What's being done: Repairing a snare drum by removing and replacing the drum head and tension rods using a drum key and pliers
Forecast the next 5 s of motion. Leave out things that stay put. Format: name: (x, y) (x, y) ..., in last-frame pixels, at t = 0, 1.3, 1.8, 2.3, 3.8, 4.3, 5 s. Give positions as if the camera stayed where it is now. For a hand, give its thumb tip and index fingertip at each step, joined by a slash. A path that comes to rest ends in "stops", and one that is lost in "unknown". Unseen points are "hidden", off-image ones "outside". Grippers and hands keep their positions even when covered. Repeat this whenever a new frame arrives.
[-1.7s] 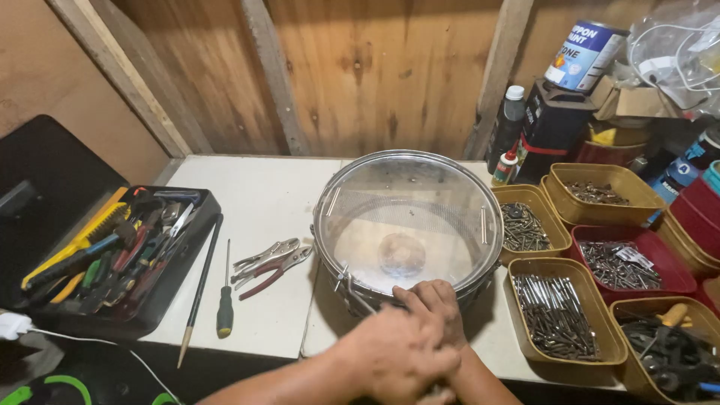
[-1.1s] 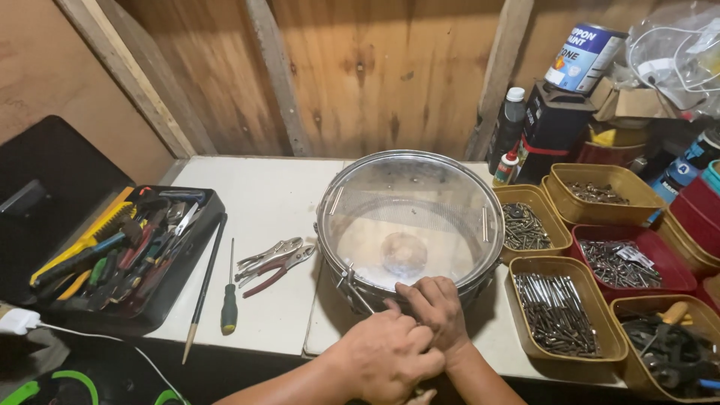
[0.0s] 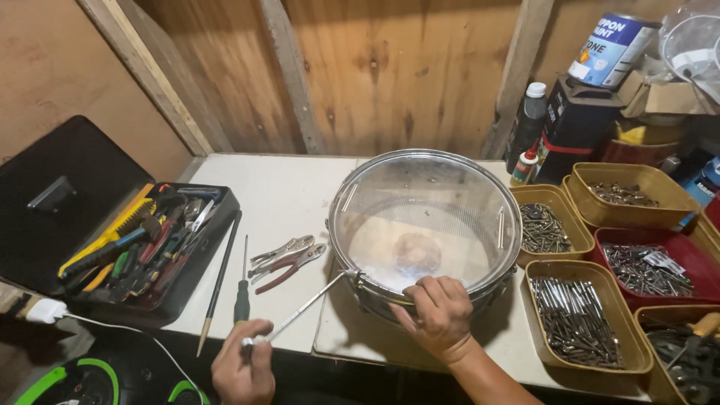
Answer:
silver box-end wrench: (295, 314) (298, 244) (303, 232) (339, 212) (398, 240) (321, 265) (317, 273)
small metal drum key: (351, 273) (348, 259) (348, 257) (348, 260) hidden hidden hidden
left hand: (262, 342)/(271, 328) (297, 212)/(300, 217) (300, 197)/(291, 216) (365, 210)/(350, 207) (427, 233)/(414, 223) (350, 277)/(349, 271) (351, 271)/(344, 273)
right hand: (389, 300)/(409, 294) (387, 293)/(404, 286) (389, 293)/(405, 288) (386, 296)/(405, 290) (392, 315)/(405, 290) (478, 298)/(487, 273) (400, 290)/(422, 278)

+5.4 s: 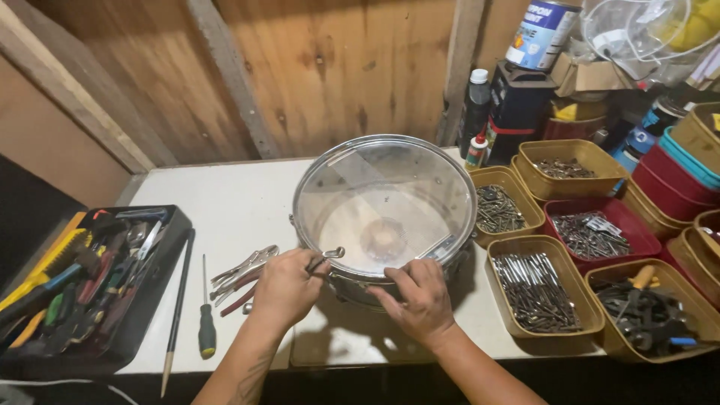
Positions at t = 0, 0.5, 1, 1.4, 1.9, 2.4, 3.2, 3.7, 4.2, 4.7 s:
silver box-end wrench: (296, 276) (305, 275) (323, 287) (384, 295) (378, 297) (355, 318) (286, 329) (261, 272) (271, 239) (322, 212)
left hand: (326, 263)/(319, 272) (329, 262)/(316, 266) (342, 285)/(365, 266) (411, 311)/(426, 297) (412, 324)/(408, 315) (420, 371)/(374, 347) (273, 370)/(253, 354) (203, 282)/(227, 275) (236, 217)/(249, 218) (320, 178)/(329, 180)
right hand: (370, 288)/(388, 273) (381, 363)/(379, 345) (395, 304)/(388, 282) (390, 307)/(401, 276) (413, 311)/(405, 273) (376, 288)/(395, 277) stops

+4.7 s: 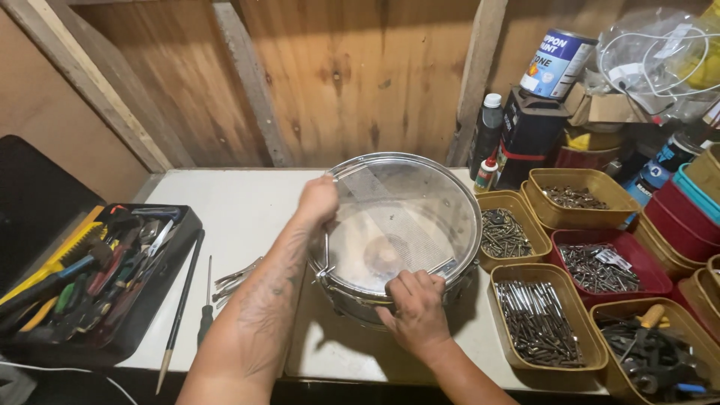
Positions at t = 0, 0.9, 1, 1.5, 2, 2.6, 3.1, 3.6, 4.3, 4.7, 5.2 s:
snare drum with clear head: (394, 232) (389, 233) (389, 234) (388, 237) (388, 236) (383, 242) stops
silver box-end wrench: (327, 225) (377, 253) (376, 247) (326, 210) (285, 278) (278, 317) (267, 324) (283, 329) (279, 325) (221, 321) (312, 333)
small metal drum key: (323, 273) hidden hidden hidden hidden (315, 289) (298, 308) (333, 299) stops
left hand: (328, 191)/(337, 194) (427, 237)/(417, 259) (423, 226)/(418, 250) (371, 185)/(344, 205) (317, 281)/(332, 269) (321, 296)/(318, 285) (315, 308)/(311, 296) (316, 315)/(315, 314) (311, 312)/(311, 296) (253, 317)/(235, 297) (280, 340)/(269, 333)
right hand: (377, 311)/(394, 298) (379, 307)/(396, 298) (377, 310)/(393, 294) (397, 314)/(410, 292) (432, 293)/(435, 281) (360, 306)/(381, 313) (352, 306)/(366, 310) (362, 312)/(367, 307) (364, 324)/(369, 307) (383, 316)/(388, 305) (371, 307)/(369, 284)

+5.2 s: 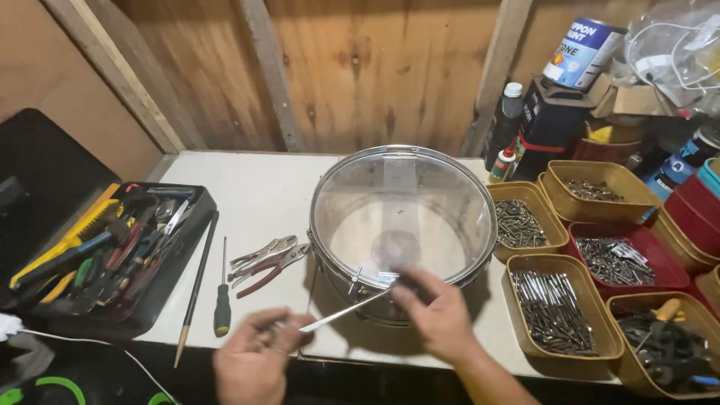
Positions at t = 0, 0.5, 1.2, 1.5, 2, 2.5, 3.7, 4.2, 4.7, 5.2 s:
silver box-end wrench: (335, 315) (369, 323) (370, 314) (367, 314) (388, 332) (379, 327) (397, 340) (374, 341) (316, 340) (294, 278)
left hand: (305, 320)/(292, 313) (371, 336)/(388, 354) (371, 332)/(376, 333) (375, 338)/(369, 312) (415, 378)/(378, 321) (379, 327)/(389, 314) (393, 336)/(407, 341) (400, 359)/(401, 344) (309, 388)/(311, 365) (267, 286)/(252, 274)
right hand: (394, 292)/(391, 270) (373, 289)/(373, 257) (385, 269)/(370, 257) (372, 278)/(372, 252) (374, 282)/(364, 267) (385, 281)/(372, 264) (376, 294)/(356, 279) (379, 298)/(393, 294) (372, 298)/(406, 298) (376, 294)/(405, 295)

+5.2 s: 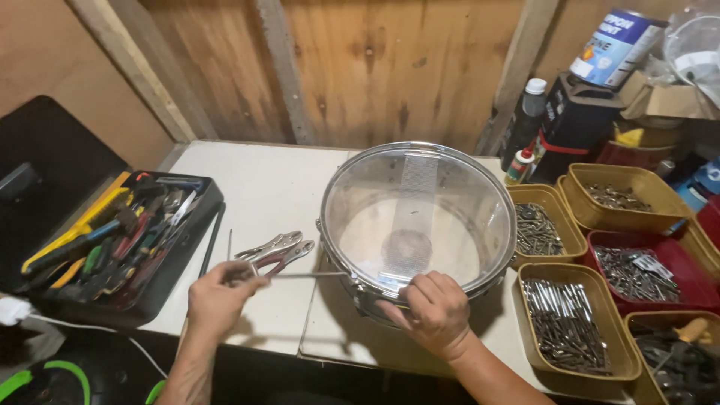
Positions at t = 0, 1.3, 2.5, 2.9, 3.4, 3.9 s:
silver box-end wrench: (296, 275) (366, 229) (379, 239) (319, 269) outside (686, 389)
left hand: (268, 282)/(254, 269) (390, 211)/(387, 186) (418, 240)/(398, 233) (355, 283)/(349, 280) outside/(493, 383) outside
right hand: (378, 298)/(408, 300) (379, 300)/(410, 307) (377, 300)/(409, 304) (381, 303)/(399, 293) (495, 369)/(490, 391) (696, 391)/(696, 378)

